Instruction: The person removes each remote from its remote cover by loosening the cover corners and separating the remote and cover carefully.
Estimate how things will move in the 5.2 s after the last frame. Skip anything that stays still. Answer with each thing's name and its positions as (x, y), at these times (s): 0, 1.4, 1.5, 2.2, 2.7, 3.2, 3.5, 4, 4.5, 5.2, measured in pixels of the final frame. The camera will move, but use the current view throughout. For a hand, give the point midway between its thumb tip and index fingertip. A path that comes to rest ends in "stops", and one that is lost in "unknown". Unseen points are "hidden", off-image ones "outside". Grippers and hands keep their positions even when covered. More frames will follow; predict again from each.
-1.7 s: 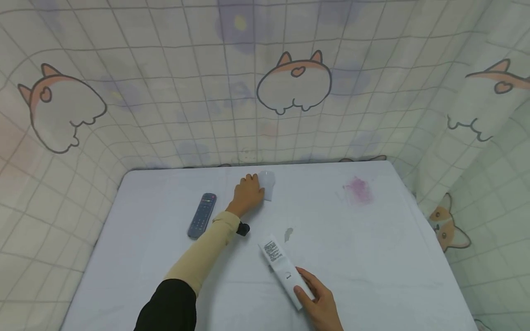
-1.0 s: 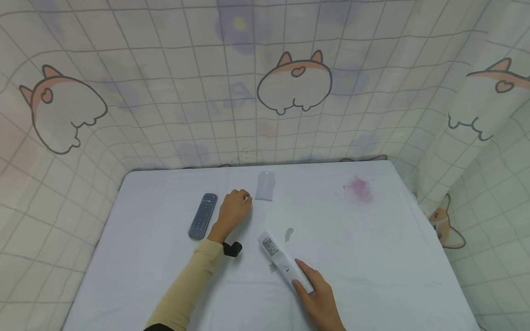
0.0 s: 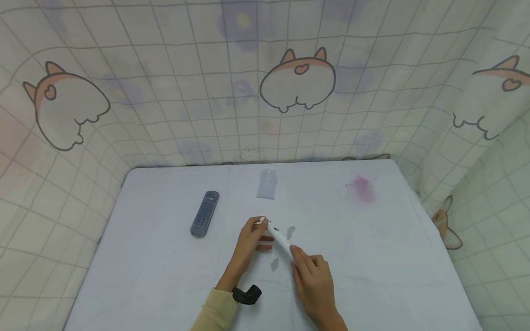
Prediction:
white remote control: (281, 241) (278, 252) (278, 252) (280, 243) (270, 237) (275, 228) (282, 222) (293, 208) (296, 197) (296, 197)
left hand: (266, 216) (267, 212) (267, 213) (272, 230) (263, 226) (268, 220) (275, 216) (286, 206) (289, 196) (289, 196)
right hand: (291, 251) (285, 254) (285, 253) (284, 246) (277, 238) (282, 230) (289, 225) (299, 211) (301, 200) (302, 200)

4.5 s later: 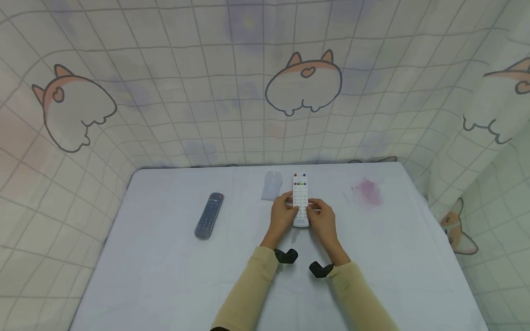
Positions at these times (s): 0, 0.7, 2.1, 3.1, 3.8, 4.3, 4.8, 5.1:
black remote control: (210, 215) (210, 215) (210, 215) (209, 217) (210, 217) (214, 221) (216, 220) (222, 223)
translucent silicone remote cover: (210, 215) (210, 215) (210, 215) (209, 217) (210, 217) (214, 221) (216, 220) (222, 223)
left hand: (293, 198) (294, 198) (248, 210) (201, 221) (203, 223) (207, 227) (212, 227) (215, 228)
right hand: (306, 202) (307, 202) (274, 210) (227, 224) (219, 224) (221, 226) (222, 227) (224, 231)

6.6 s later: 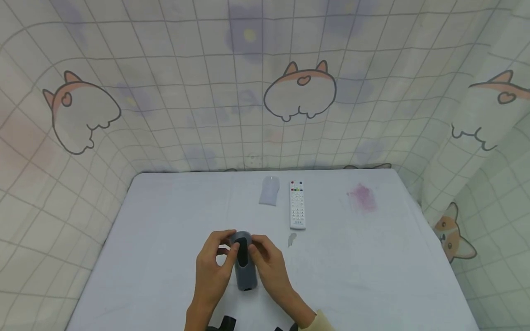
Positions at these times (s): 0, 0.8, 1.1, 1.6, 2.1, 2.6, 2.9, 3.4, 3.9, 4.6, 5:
black remote control: (244, 261) (246, 270) (245, 270) (247, 270) (250, 270) (253, 271) (253, 273) (255, 274) (258, 270) stops
translucent silicone remote cover: (245, 267) (246, 275) (245, 273) (246, 274) (249, 274) (253, 274) (252, 275) (254, 277) (257, 274) stops
left hand: (239, 234) (247, 242) (248, 243) (253, 244) (257, 243) (259, 243) (259, 244) (259, 245) (261, 243) (256, 241) (260, 243)
right hand: (247, 239) (253, 240) (254, 241) (257, 242) (260, 241) (263, 240) (262, 240) (265, 242) (268, 240) (264, 242) (266, 244)

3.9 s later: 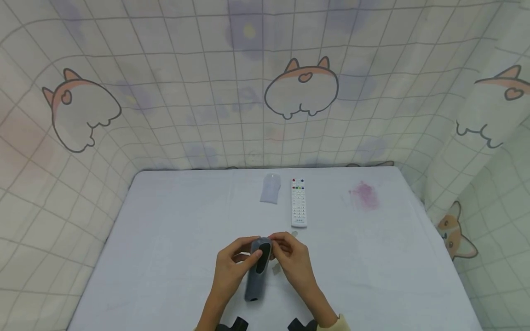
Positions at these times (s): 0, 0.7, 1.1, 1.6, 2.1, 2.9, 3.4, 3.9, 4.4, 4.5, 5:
black remote control: (258, 268) (259, 269) (260, 271) (261, 271) (263, 272) (262, 276) stops
right hand: (268, 239) (265, 241) (267, 243) (269, 244) (270, 241) (270, 245) (271, 246) (269, 247) (266, 248) stops

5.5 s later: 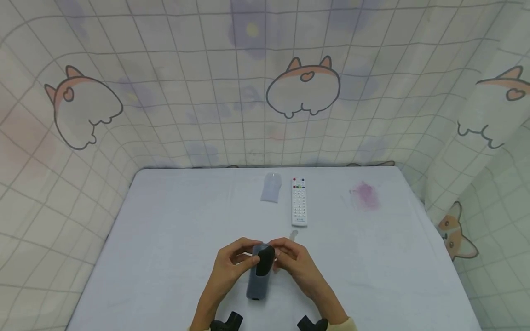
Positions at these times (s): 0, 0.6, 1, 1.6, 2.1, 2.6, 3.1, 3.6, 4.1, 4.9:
black remote control: (261, 271) (264, 265) (265, 253) (266, 249) (265, 250) (267, 250) (268, 250) (267, 249) (262, 249) (262, 248)
translucent silicone remote cover: (259, 277) (262, 270) (260, 257) (261, 254) (259, 255) (262, 255) (262, 256) (261, 255) (260, 250) (262, 246)
left hand: (261, 247) (261, 244) (266, 244) (266, 247) (265, 250) (269, 251) (270, 252) (270, 252) (264, 250) (265, 248)
right hand: (270, 246) (273, 245) (278, 237) (280, 233) (281, 233) (283, 233) (281, 231) (280, 230) stops

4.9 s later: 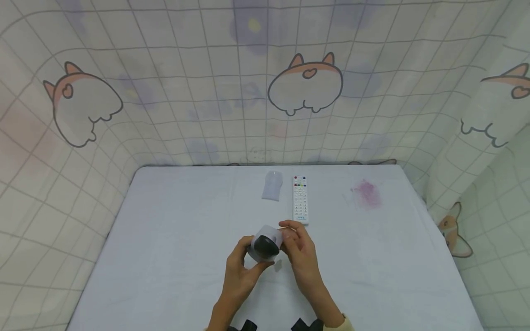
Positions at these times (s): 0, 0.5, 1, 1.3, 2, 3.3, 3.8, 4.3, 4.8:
black remote control: (264, 247) (265, 243) (268, 239) (270, 237) (267, 239) (265, 244) stops
left hand: (267, 247) (268, 242) (270, 241) (266, 237) (258, 233) (258, 237) stops
right hand: (279, 226) (277, 232) (277, 230) (279, 227) (273, 228) (273, 236) stops

